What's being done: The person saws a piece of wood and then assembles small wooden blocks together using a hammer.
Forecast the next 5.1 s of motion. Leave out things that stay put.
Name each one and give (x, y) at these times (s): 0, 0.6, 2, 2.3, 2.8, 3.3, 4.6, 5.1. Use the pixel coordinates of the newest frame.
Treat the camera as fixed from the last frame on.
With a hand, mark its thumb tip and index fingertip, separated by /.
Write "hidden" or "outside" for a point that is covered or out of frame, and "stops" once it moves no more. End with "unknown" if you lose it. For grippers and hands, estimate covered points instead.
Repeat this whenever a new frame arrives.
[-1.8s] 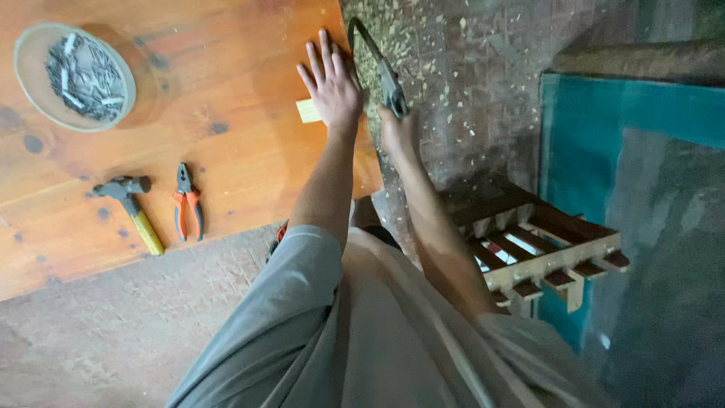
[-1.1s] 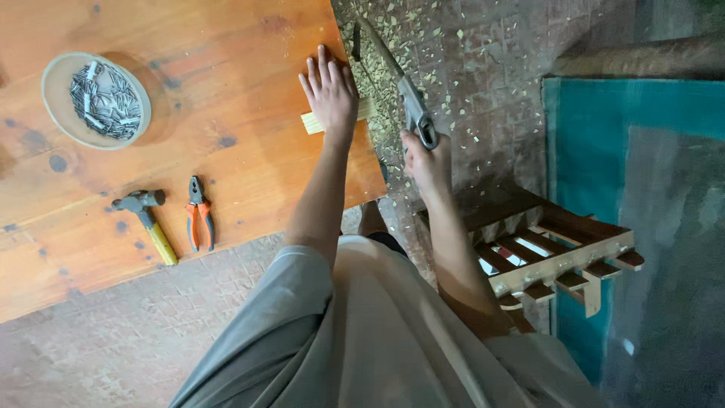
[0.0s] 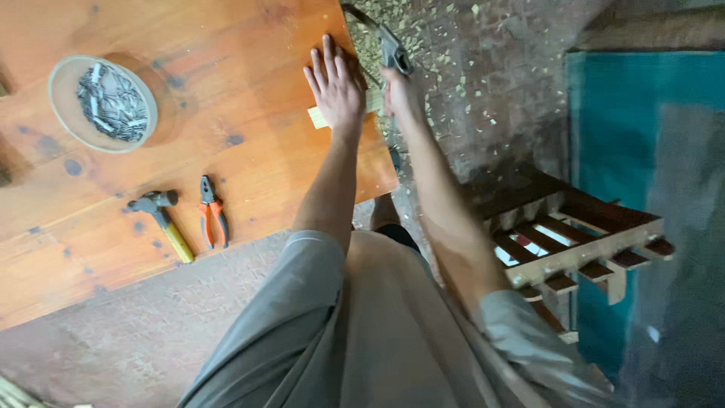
metal hacksaw: (379, 36) (386, 54) (390, 72) (381, 47) (399, 68) (382, 47) (387, 66) (401, 72)
right hand: (380, 79)/(387, 93) (387, 101)/(394, 124) (388, 119)/(398, 144) (380, 74)/(393, 95) (400, 117)/(406, 128) (377, 96)/(386, 111) (385, 92)/(399, 107) (402, 124)/(411, 145)

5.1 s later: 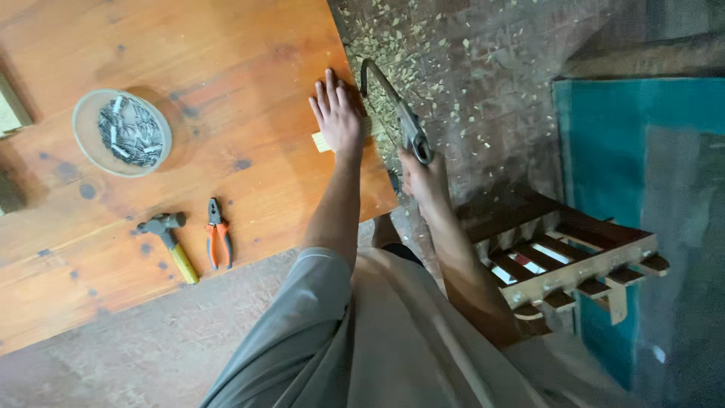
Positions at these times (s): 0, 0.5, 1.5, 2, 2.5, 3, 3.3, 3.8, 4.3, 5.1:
metal hacksaw: (397, 104) (388, 95) (383, 89) (392, 95) (387, 101) (390, 104) (401, 112) (446, 140) (349, 152) (415, 161)
thin pale wood slat: (341, 135) (343, 140) (340, 137) (347, 139) (342, 138) (343, 136) (345, 134) (346, 136) (292, 154) (356, 149)
left hand: (353, 101)/(341, 85) (348, 104)/(340, 86) (353, 108)/(340, 83) (354, 108)/(341, 86) (350, 107)/(342, 87) (355, 107)/(341, 84) (357, 109)/(343, 86) (341, 150)/(331, 136) (297, 156)/(277, 154) (340, 154)/(337, 146)
right hand: (398, 151)/(407, 169) (387, 119)/(394, 139) (382, 119)/(386, 129) (390, 128)/(394, 136) (391, 140)/(395, 149) (390, 140)/(395, 156) (404, 150)/(410, 164) (436, 202)/(449, 220) (362, 254)/(382, 241) (413, 232)/(422, 242)

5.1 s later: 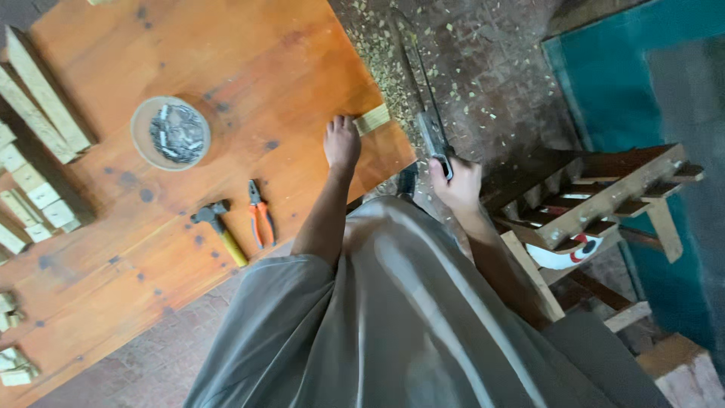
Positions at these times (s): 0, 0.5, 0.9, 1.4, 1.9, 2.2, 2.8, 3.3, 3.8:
metal hacksaw: (419, 96) (429, 76) (419, 79) (414, 87) (413, 84) (398, 78) (396, 70) (381, 57) (413, 87)
left hand: (353, 130)/(349, 123) (374, 91)/(357, 75) (368, 86)/(348, 70) (369, 85)/(348, 70) (369, 84)/(350, 69) (370, 85)/(351, 70) (369, 83)/(349, 69) stops
right hand: (431, 162)/(442, 172) (437, 127)/(439, 142) (430, 124)/(437, 142) (425, 135)/(435, 154) (422, 131)/(434, 148) (404, 109)/(413, 115) (407, 108)/(415, 122) (389, 91)/(399, 99) (430, 138)/(437, 143)

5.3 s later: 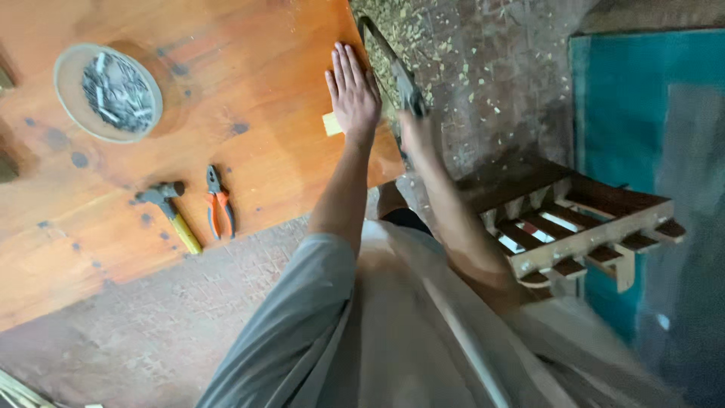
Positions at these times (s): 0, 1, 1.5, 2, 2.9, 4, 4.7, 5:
metal hacksaw: (395, 66) (390, 55) (386, 73) (435, 93) (327, 96) (296, 143) stops
thin pale wood slat: (350, 118) (351, 118) (349, 117) (346, 123) (294, 135) (281, 140) stops
left hand: (367, 73)/(346, 49) (365, 76)/(345, 51) (363, 73)/(342, 49) (347, 82)/(324, 66) (284, 168)/(283, 141) (233, 279)/(237, 274) (163, 303)/(168, 297) (164, 300)/(171, 295)
right hand: (396, 116)/(406, 119) (394, 102)/(407, 113) (389, 113)/(401, 114) (434, 156)/(448, 172) (350, 189)/(354, 182) (370, 208)/(376, 202) (272, 248)/(285, 238) (243, 243)/(260, 240)

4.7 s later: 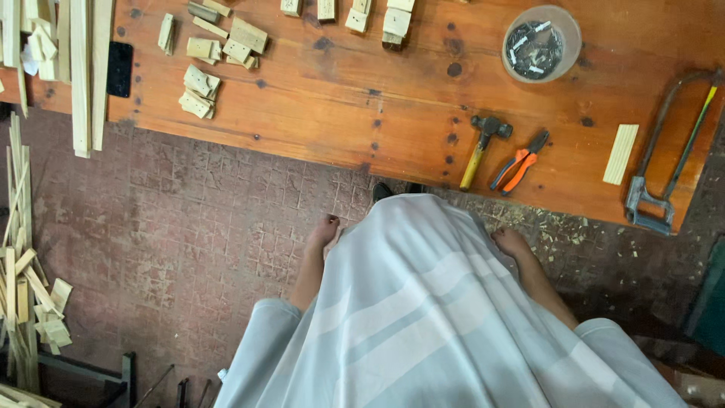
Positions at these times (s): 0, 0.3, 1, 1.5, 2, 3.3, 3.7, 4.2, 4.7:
square wooden block frame: hidden hidden hidden outside outside (383, 105) (395, 117) stops
left hand: (340, 221)/(338, 220) (340, 219)/(338, 220) (306, 193)/(306, 195) (269, 205)/(269, 204) (268, 220)/(268, 222) (305, 187)/(305, 187) (294, 178)/(295, 180) (239, 115)/(243, 116) (227, 68)/(241, 54)
right hand: (491, 232)/(494, 232) (478, 213)/(483, 220) (392, 140)/(400, 144) outside outside (380, 143)/(380, 127) (389, 151)/(390, 136) (387, 147)/(395, 138) (389, 158)/(394, 152)

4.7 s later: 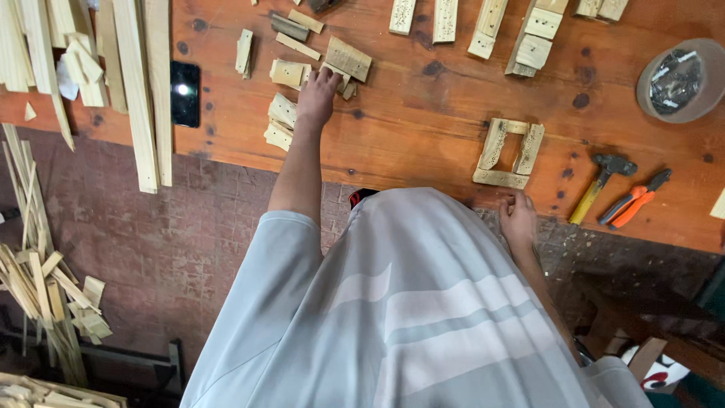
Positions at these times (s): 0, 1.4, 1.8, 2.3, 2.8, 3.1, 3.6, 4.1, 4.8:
square wooden block frame: (509, 153) (509, 153) (509, 153) (509, 153) (509, 153) (509, 153) (509, 153) (512, 137) (510, 137)
stack of small drilled wood plates: (290, 74) (288, 68) (290, 70) (290, 74) (296, 71) (286, 53) (428, 143) stops
small thin wood plate: hidden hidden hidden hidden hidden hidden hidden (470, 158) (498, 165)
left hand: (320, 97)/(337, 81) (282, 78)/(275, 50) (289, 85)/(278, 58) (285, 83)/(276, 54) (287, 88)/(284, 65) (295, 74)/(278, 59) (417, 156)/(418, 131) (468, 171)/(472, 144) (480, 175)/(490, 146)
right hand: (506, 201)/(510, 193) (517, 211)/(518, 203) (514, 209)/(518, 205) (515, 216)/(518, 211) (517, 213)/(519, 207) (520, 213)/(523, 208) (518, 193)/(531, 178) (507, 177)/(520, 155) (508, 180)/(520, 157)

